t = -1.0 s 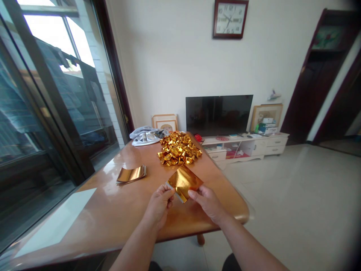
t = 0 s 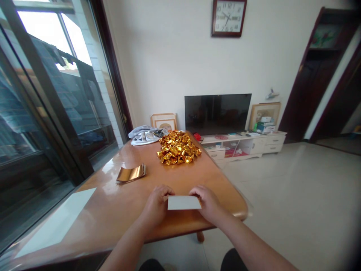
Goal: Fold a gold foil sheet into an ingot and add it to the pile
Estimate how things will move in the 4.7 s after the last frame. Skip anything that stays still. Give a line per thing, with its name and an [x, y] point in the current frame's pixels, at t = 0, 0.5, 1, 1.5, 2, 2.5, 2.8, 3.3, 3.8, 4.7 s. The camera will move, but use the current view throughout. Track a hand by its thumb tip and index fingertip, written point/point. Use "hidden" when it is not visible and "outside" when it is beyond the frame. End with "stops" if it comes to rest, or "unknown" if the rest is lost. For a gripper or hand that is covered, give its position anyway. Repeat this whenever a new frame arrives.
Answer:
gold foil sheet: [184, 202] [186, 216] [184, 198] [183, 193] [182, 195] [183, 193] [184, 194] [184, 196] [178, 190] [187, 218]
left hand: [169, 199]/[173, 199] [171, 207]/[177, 210] [174, 203]/[173, 208] [173, 202]/[172, 189] [173, 204]/[174, 203] [177, 205]/[181, 202] [176, 198]/[179, 200] [179, 206]/[179, 208] [170, 190]/[170, 194] [177, 204]/[177, 213]
right hand: [195, 201]/[190, 200] [198, 208]/[192, 209] [194, 200]/[198, 209] [192, 198]/[198, 204] [192, 198]/[197, 200] [194, 195]/[197, 182] [201, 195]/[199, 195] [201, 195]/[199, 196] [200, 192]/[198, 195] [192, 196]/[194, 199]

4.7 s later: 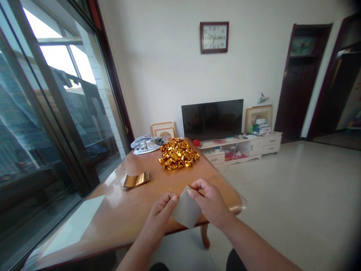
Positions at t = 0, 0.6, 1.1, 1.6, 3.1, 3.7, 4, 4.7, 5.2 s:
gold foil sheet: [187, 209] [186, 223] [187, 235] [187, 207] [186, 197] [185, 190] stops
left hand: [178, 197]/[179, 206] [177, 205]/[176, 204] [181, 211]/[178, 204] [168, 199]/[169, 194] [176, 202]/[175, 207] [177, 199]/[174, 206] [177, 199]/[174, 206] [177, 200]/[174, 205] [184, 204]/[189, 199]
right hand: [190, 190]/[192, 193] [199, 201]/[192, 184] [192, 214]/[189, 213] [192, 199]/[190, 197] [196, 199]/[198, 204] [194, 194]/[202, 200] stops

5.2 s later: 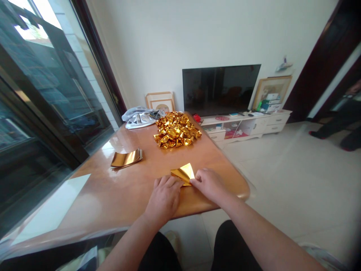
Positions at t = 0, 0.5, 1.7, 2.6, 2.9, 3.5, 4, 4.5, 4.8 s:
left hand: [180, 191]/[186, 185] [187, 197]/[190, 189] [189, 199]/[191, 189] [180, 200]/[180, 191] [175, 199]/[174, 192] [175, 189]/[178, 189] [175, 185]/[176, 188] [179, 188]/[178, 173] [175, 169]/[178, 167]
right hand: [193, 180]/[199, 184] [193, 179]/[199, 184] [198, 193]/[193, 188] [194, 192]/[191, 190] [194, 192]/[191, 190] [194, 190]/[190, 188] [194, 186]/[191, 184] [193, 173]/[192, 177] [193, 161]/[195, 170]

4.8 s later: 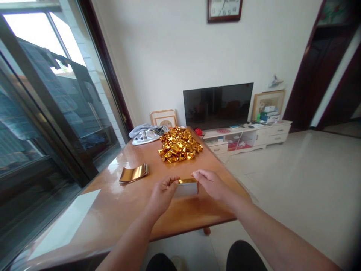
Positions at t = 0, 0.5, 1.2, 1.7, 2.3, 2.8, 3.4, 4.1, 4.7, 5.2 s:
gold foil sheet: [187, 187] [181, 191] [177, 193] [177, 192] [181, 191] [182, 189] [182, 186] stops
left hand: [179, 182]/[182, 181] [173, 181]/[175, 182] [170, 183]/[172, 185] [168, 186]/[173, 184] [171, 190]/[179, 188] [181, 196]/[179, 187] [182, 192]/[179, 187] [173, 183]/[175, 179] [172, 185]/[175, 186] [173, 184]/[176, 187]
right hand: [196, 174]/[197, 183] [190, 173]/[189, 175] [182, 187]/[180, 188] [180, 189]/[179, 188] [185, 185]/[186, 187] [195, 181]/[194, 182] [194, 189]/[188, 186] [189, 180]/[194, 185] [188, 183]/[188, 186] [188, 182]/[190, 187]

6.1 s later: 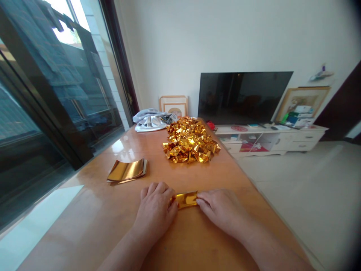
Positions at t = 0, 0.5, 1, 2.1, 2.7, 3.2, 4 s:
left hand: [176, 201]/[175, 202] [177, 198]/[177, 204] [176, 198]/[177, 203] [182, 208]/[191, 206] [183, 208]/[188, 211] [181, 209]/[185, 212] [174, 207]/[183, 211]
right hand: [200, 201]/[201, 206] [196, 196]/[203, 205] [196, 198]/[201, 202] [197, 198]/[200, 201] [197, 198]/[194, 194] [197, 232]/[192, 202] [191, 220]/[188, 213]

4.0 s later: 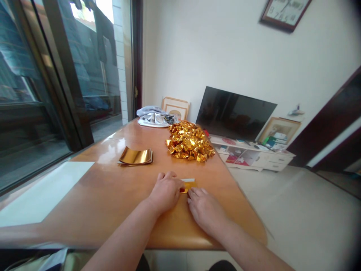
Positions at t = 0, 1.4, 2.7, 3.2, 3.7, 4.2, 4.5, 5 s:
left hand: [179, 189]/[184, 193] [173, 187]/[179, 189] [178, 183]/[175, 190] [176, 184]/[173, 178] [178, 184]/[176, 182] [175, 184]/[176, 182] [175, 185]/[176, 185] [174, 180]/[174, 181]
right hand: [191, 199]/[187, 196] [171, 217]/[178, 199] [192, 184]/[193, 191] [196, 183]/[195, 188] [197, 180]/[196, 178] [197, 182]/[196, 183] [198, 182]/[196, 181] [196, 178]/[195, 178]

